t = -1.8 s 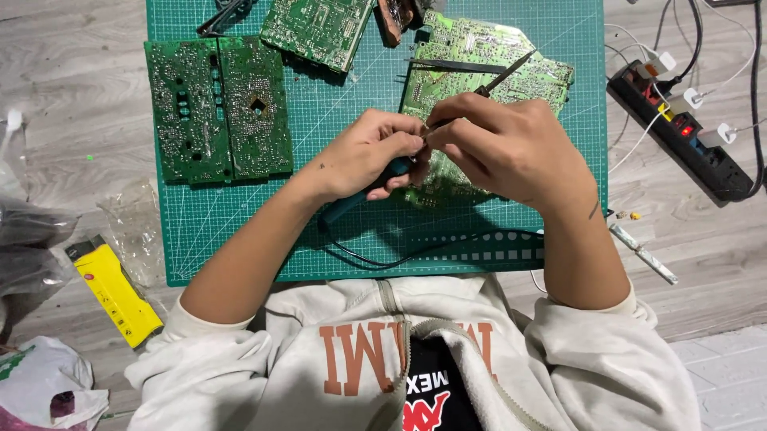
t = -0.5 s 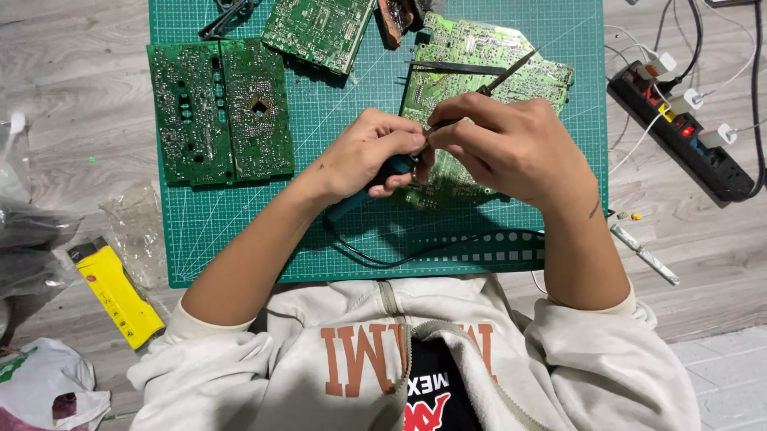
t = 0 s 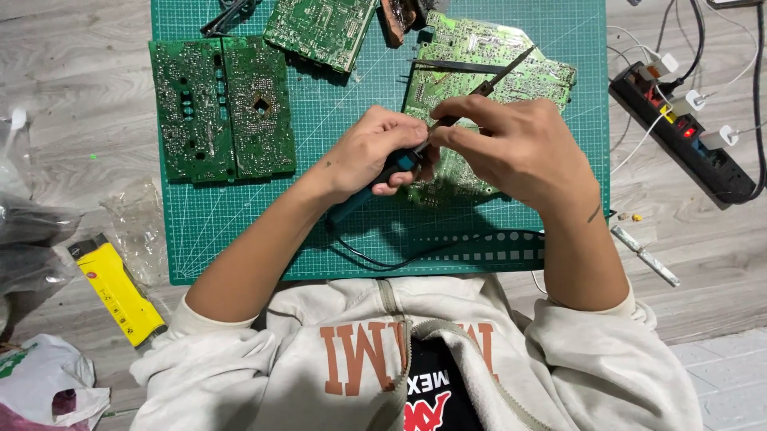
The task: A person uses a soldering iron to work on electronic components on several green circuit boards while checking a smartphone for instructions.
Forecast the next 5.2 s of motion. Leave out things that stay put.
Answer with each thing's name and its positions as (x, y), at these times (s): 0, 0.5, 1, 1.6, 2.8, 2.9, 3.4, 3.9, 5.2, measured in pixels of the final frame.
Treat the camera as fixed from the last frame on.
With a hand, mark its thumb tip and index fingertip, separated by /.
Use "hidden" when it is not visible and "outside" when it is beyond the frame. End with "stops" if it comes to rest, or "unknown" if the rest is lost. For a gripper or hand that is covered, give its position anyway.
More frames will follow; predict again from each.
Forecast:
teal-handled soldering iron: (429, 138) (428, 143) (432, 132) (434, 124) (439, 194) (438, 190) (441, 166) (438, 163) (429, 177)
left hand: (427, 135)/(430, 162) (417, 142)/(435, 152) (426, 143)/(425, 123) (420, 134)/(428, 116) (444, 189)/(436, 190) (443, 187)/(432, 186) (431, 169)/(425, 161) (425, 169)/(424, 153) (421, 183)/(418, 182)
right hand: (452, 129)/(443, 134) (446, 138)/(436, 139) (450, 131)/(440, 126) (452, 132)/(442, 129) (506, 169)/(503, 161) (506, 166)/(503, 159) (460, 166)/(462, 158) (456, 163)/(458, 156) (449, 165)/(430, 162)

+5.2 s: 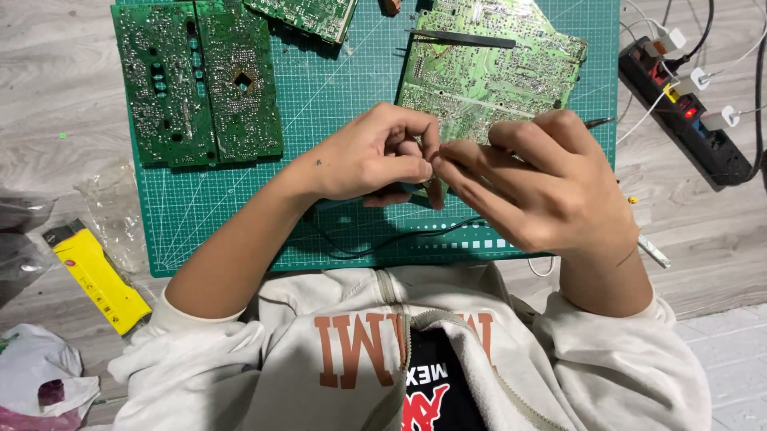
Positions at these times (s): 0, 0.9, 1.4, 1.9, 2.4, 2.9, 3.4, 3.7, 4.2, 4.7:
left hand: (426, 175)/(423, 173) (428, 189)/(432, 168) (430, 174)/(427, 163) (425, 179)/(414, 177) (420, 181)/(411, 166) (420, 183)/(410, 168) (423, 180)/(421, 159) (422, 184)/(423, 145) (421, 186)/(425, 149) (427, 187)/(419, 135)
right hand: (459, 157)/(439, 153) (449, 157)/(448, 141) (474, 147)/(488, 129) (466, 185)/(464, 140) (432, 163)/(436, 148) (431, 164)/(430, 146) (443, 160)/(445, 146) (435, 162)/(439, 147) (447, 166)/(445, 150) (451, 163)/(443, 142)

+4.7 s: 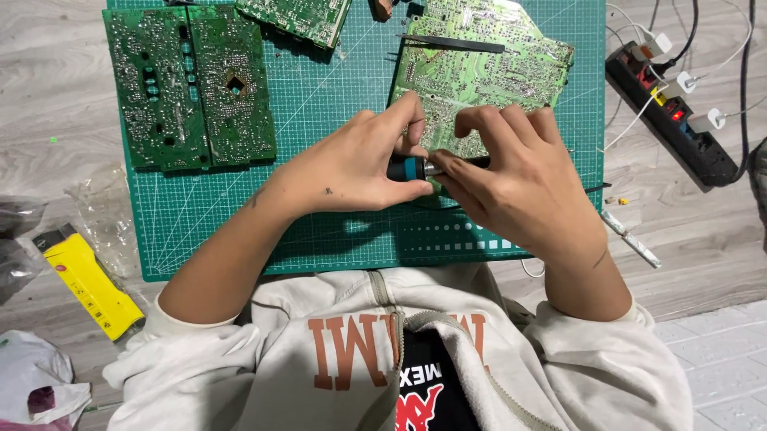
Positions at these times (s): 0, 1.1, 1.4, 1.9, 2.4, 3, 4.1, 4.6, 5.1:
teal-handled soldering iron: (433, 168) (436, 157) (433, 153) (441, 133) (429, 133) (431, 159) (393, 135) (394, 126) (415, 135)
left hand: (420, 189)/(411, 137) (424, 180)/(428, 137) (426, 174)/(428, 126) (430, 155)/(434, 119) (409, 149)/(407, 117) (417, 165)/(416, 132) (380, 143)/(422, 100) (392, 158)/(420, 114) (405, 129)/(423, 120)
right hand: (443, 165)/(435, 145) (446, 157)/(444, 144) (461, 160)/(466, 123) (673, 89)/(732, 45) (436, 150)/(440, 113) (432, 180)/(415, 153) (509, 115)/(496, 117) (497, 115)/(515, 104) (468, 123)/(478, 118)

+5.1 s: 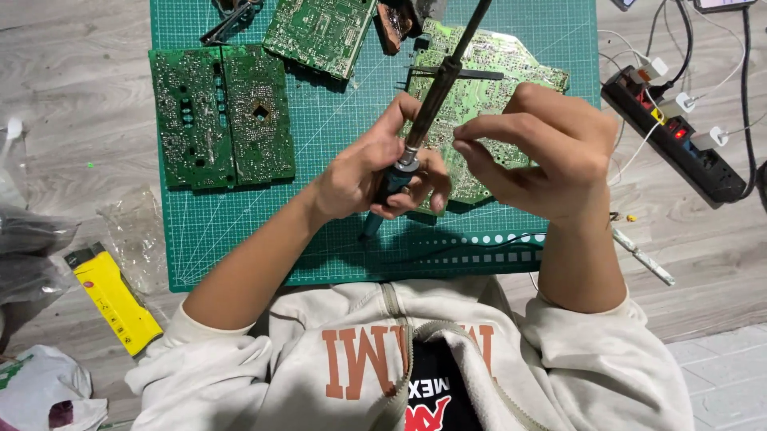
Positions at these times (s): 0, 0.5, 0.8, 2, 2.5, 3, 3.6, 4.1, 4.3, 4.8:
teal-handled soldering iron: (412, 147) (417, 165) (418, 161) (419, 151) (419, 145) (420, 144) (419, 142) (421, 147) (426, 146) (421, 133)
left hand: (403, 142)/(419, 134) (415, 171)/(419, 158) (414, 170)/(424, 164) (411, 152)/(414, 150) (411, 145)/(416, 144) (416, 136)/(417, 141) (409, 134)/(416, 139) (403, 141)/(421, 118) (408, 141)/(433, 108) (425, 149)/(418, 120)
right hand: (459, 137)/(466, 131) (450, 158)/(461, 151) (442, 158)/(452, 152) (440, 153)/(442, 147) (444, 135)/(442, 142) (445, 124)/(436, 134) (427, 135)/(434, 134) (420, 121)/(434, 107) (419, 118)/(425, 98) (433, 110)/(448, 89)

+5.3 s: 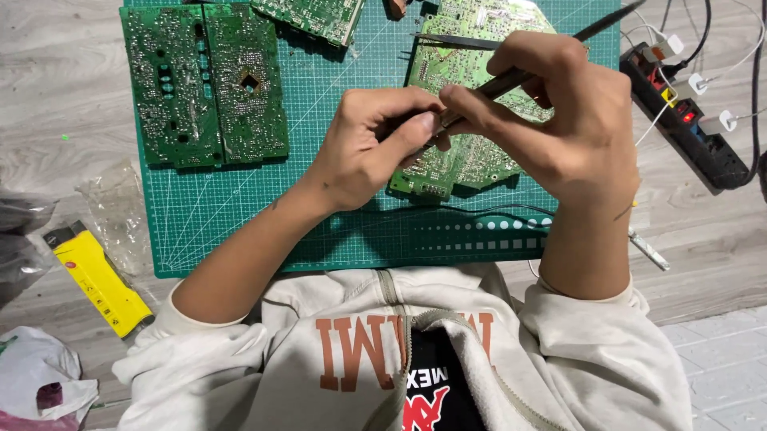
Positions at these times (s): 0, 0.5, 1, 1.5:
left hand: (431, 124)/(448, 135) (438, 137)/(428, 113) (429, 118)/(440, 123) (433, 117)/(442, 128)
right hand: (445, 94)/(504, 58) (444, 80)/(475, 63) (462, 101)/(522, 54) (465, 94)/(508, 67)

